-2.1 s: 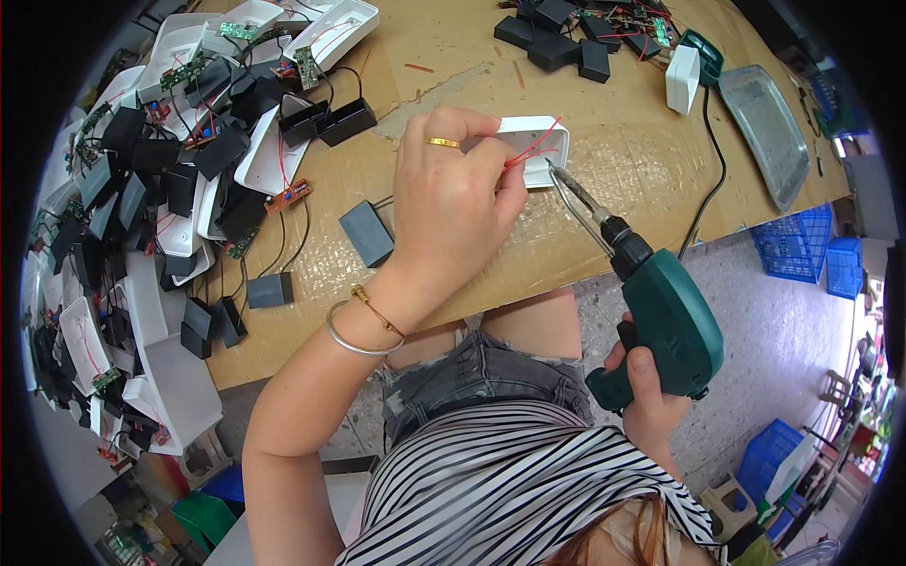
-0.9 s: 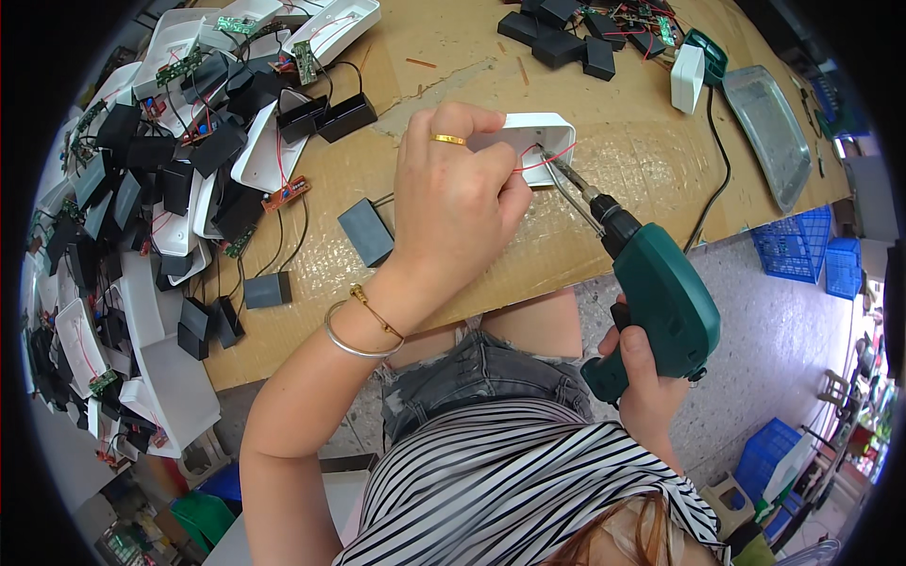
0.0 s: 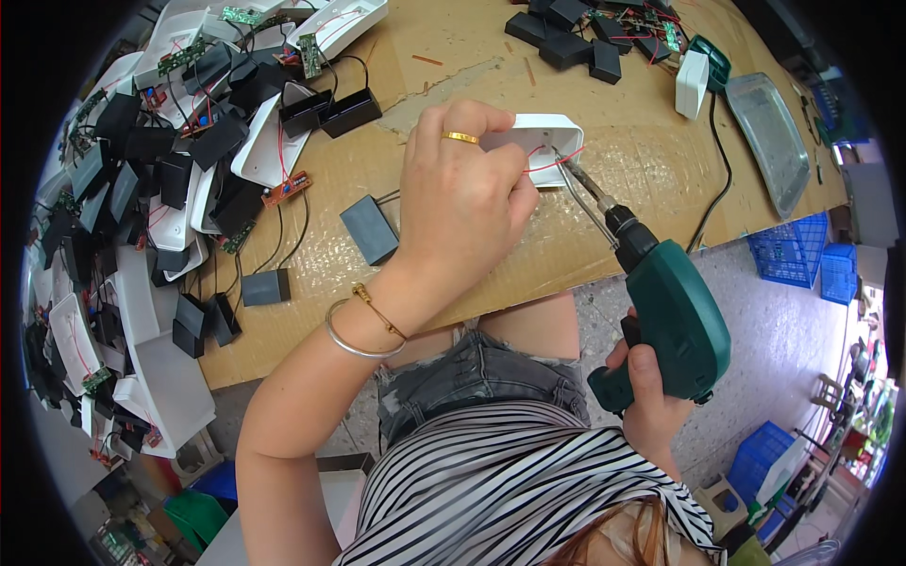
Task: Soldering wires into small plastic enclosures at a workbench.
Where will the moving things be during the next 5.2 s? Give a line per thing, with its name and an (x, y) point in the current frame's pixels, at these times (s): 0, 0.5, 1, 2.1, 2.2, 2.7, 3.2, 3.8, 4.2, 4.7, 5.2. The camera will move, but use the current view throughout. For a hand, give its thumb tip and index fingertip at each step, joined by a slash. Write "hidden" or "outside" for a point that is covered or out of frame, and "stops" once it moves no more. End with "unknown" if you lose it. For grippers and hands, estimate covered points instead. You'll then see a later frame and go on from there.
green soldering gun: (674, 308) (674, 314) (678, 321) (679, 301) (680, 300) (673, 290) (676, 286) (679, 286) (678, 288) (713, 330) (711, 291)
left hand: (511, 175)/(507, 169) (522, 176)/(517, 161) (513, 167)/(519, 155) (512, 179)/(514, 165) (513, 180)/(514, 167) unknown
right hand: (638, 348)/(645, 307) (640, 353)/(646, 312) (639, 358)/(645, 318) (639, 342)/(654, 296) (638, 342)/(653, 295) (634, 333)/(643, 294) (635, 329)/(639, 299) (639, 325)/(640, 304) (639, 329)/(645, 294) (672, 366)/(681, 316) (681, 326)/(680, 288)

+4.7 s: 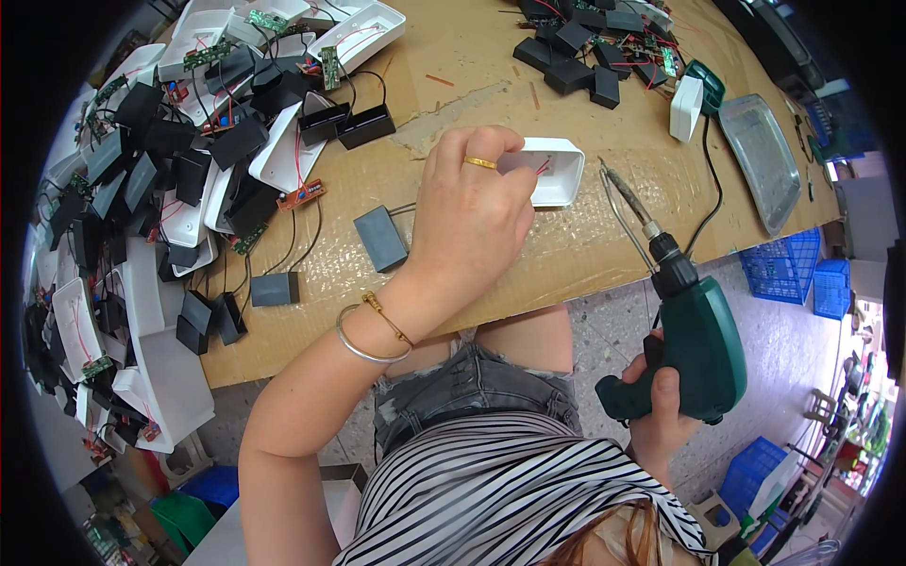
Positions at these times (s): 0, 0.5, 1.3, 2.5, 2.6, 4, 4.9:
green soldering gun: (701, 340) (699, 304) (712, 216) (716, 200) (715, 199) (716, 193) (670, 218)
white plastic enclosure: (539, 171) (526, 169) hidden outside stops
dark box module with circuit board and red wires: hidden hidden hidden outside outside (275, 241) hidden
left hand: (514, 200)/(515, 190) (519, 204)/(521, 152) outside (536, 47)/(522, 28) outside (416, 206)/(380, 172) (464, 295)/(452, 283)
right hand: (662, 373)/(671, 327) (671, 336)/(670, 301) (714, 242)/(687, 219) (725, 225)/(687, 211) (725, 226)/(687, 213) (721, 211)/(689, 192) (547, 295)/(591, 206)

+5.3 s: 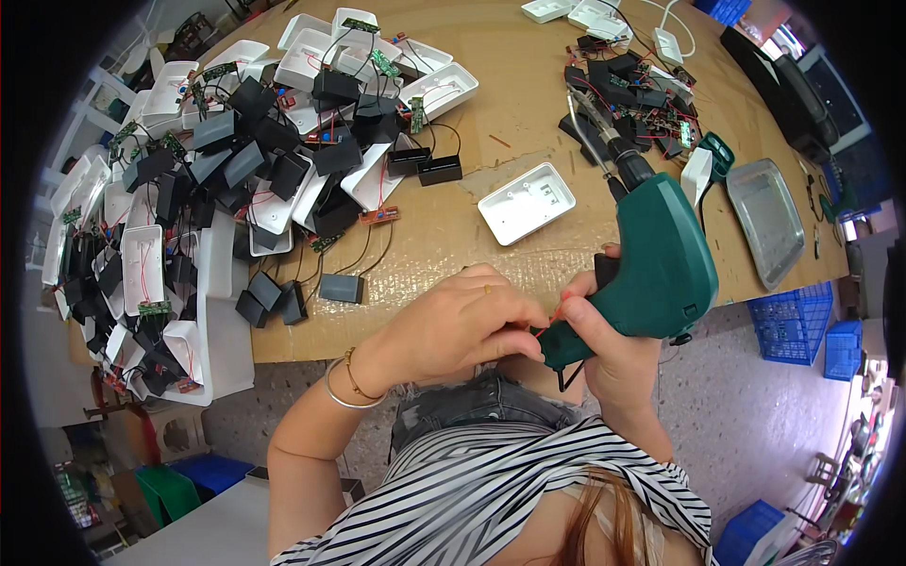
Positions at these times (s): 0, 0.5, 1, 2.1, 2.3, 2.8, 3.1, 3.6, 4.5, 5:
green soldering gun: (662, 252) (661, 246) (655, 249) (716, 318) (689, 356) (653, 345) (646, 338) (645, 331) (655, 320) (659, 316)
white plastic enclosure: (525, 204) (525, 204) (525, 204) (550, 223) (554, 223) stops
left hand: (537, 359)/(534, 327) (534, 334)/(534, 312) (518, 303)/(523, 295) (541, 244)/(532, 235) (541, 237)/(537, 225) stops
right hand: (569, 304)/(604, 247) (576, 300)/(605, 246) (569, 310)/(599, 250) (661, 347)/(675, 298) (657, 384)/(656, 340) (618, 368)/(624, 341) (610, 363)/(620, 336) (610, 359)/(619, 331) (628, 348)/(628, 328) (632, 346)/(630, 333)

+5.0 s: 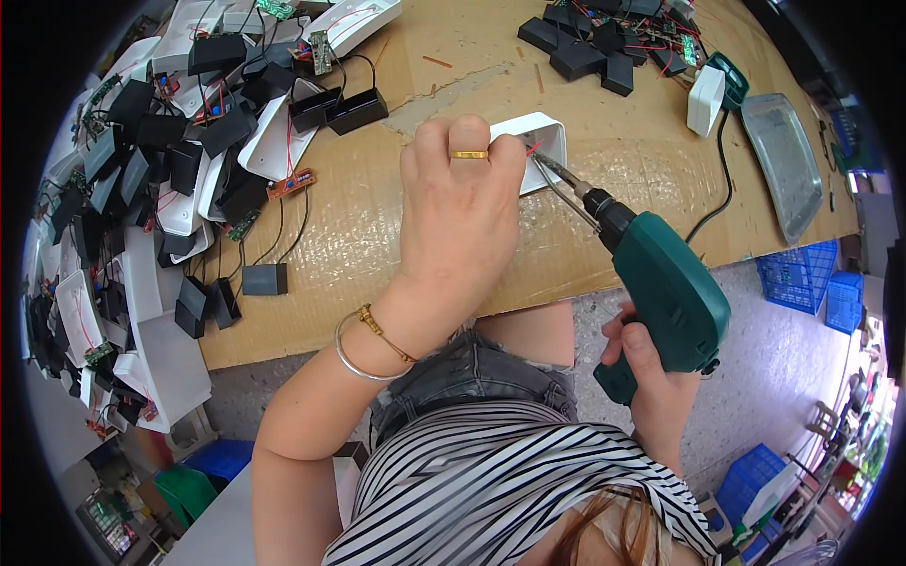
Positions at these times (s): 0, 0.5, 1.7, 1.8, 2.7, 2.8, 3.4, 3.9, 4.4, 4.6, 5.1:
green soldering gun: (668, 283) (679, 299) (686, 322) (686, 322) (678, 293) (677, 292) (670, 283) (672, 281) (672, 281) (697, 319) (708, 315)
left hand: (501, 178)/(499, 168) (501, 179)/(502, 163) (516, 178)/(512, 162) (516, 179)/(511, 161) (515, 171)/(509, 155) (515, 171)/(508, 154) (514, 173)/(510, 156) (514, 175)/(510, 158) (513, 174)/(509, 158) (513, 175)/(510, 156) (523, 185)/(512, 157)
right hand: (631, 325)/(629, 301) (640, 339)/(643, 296) (644, 359)/(652, 319) (643, 359)/(652, 318) (632, 335)/(649, 288) (634, 334)/(648, 288) (629, 327)/(640, 282) (629, 325)/(639, 293) (630, 325)/(643, 282) (646, 356)/(664, 303) (668, 349)/(675, 308)

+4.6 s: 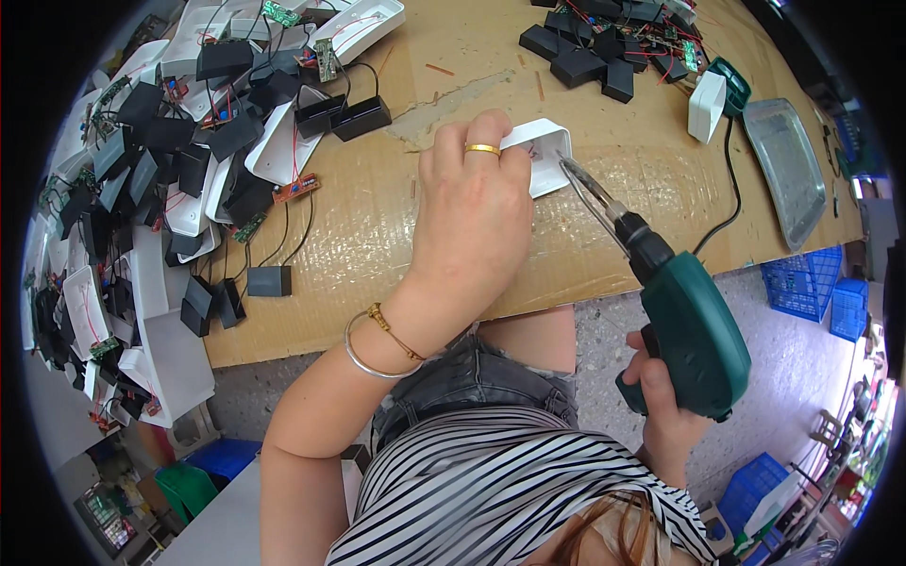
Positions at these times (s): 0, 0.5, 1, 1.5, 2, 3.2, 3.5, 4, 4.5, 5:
green soldering gun: (694, 325) (706, 322) (711, 286) (732, 239) (748, 224) (755, 212) (755, 210) (758, 201) (758, 197) (748, 204)
white plastic enclosure: (529, 158) (529, 162) (502, 146) (321, 36) (203, 7) stops
white plastic enclosure: hidden hidden outside outside outside (475, 130) stops
dark box module with circuit board and red wires: hidden (461, 332) (448, 319) hidden hidden hidden hidden hidden hidden hidden
dark box module with circuit board and red wires: hidden hidden outside outside outside outside outside (333, 248) (562, 45) outside
left hand: (513, 183)/(511, 164) (523, 193)/(512, 165) (480, 194)/(485, 105) unknown
right hand: (643, 362)/(662, 310) (664, 356)/(673, 314) (679, 316)/(676, 279) (712, 265)/(695, 232) (757, 266)/(719, 224) (757, 242)/(728, 204) (755, 240)/(725, 204) (766, 231)/(735, 192) (765, 231)/(735, 192) (750, 229)/(718, 194)

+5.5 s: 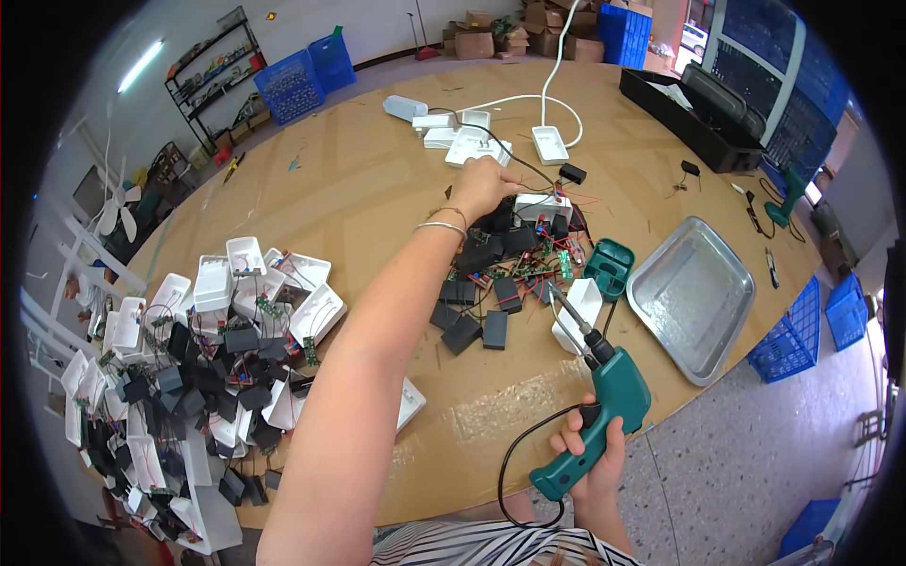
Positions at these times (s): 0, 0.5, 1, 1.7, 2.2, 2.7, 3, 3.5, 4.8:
green soldering gun: (620, 391) (617, 385) (621, 381) (616, 430) (519, 474) (529, 461) (570, 472) (559, 502) (534, 489)
white plastic enclosure: (406, 403) (406, 403) (406, 403) (406, 403) (406, 403) (396, 397) (416, 415) (434, 402) (436, 402)
dark box module with circuit board and red wires: hidden (365, 146) (334, 465) (337, 465) (339, 465) (331, 461) (339, 462) (350, 455) (349, 455)
left hand: (518, 189)/(510, 180) (306, 111)/(330, 111) (347, 407)/(349, 393) (385, 442)/(384, 429) (419, 475)/(416, 466) (399, 444)/(397, 437) (415, 450)/(405, 444) (420, 425)/(414, 427) (420, 427)/(417, 425)
right hand: (623, 416)/(590, 398) (624, 406)/(591, 390) (622, 398)/(594, 378) (578, 457)/(579, 412) (436, 486)/(470, 442) (450, 471)/(484, 434) (488, 483)/(528, 446) (522, 528)/(539, 484) (500, 518)/(514, 492)

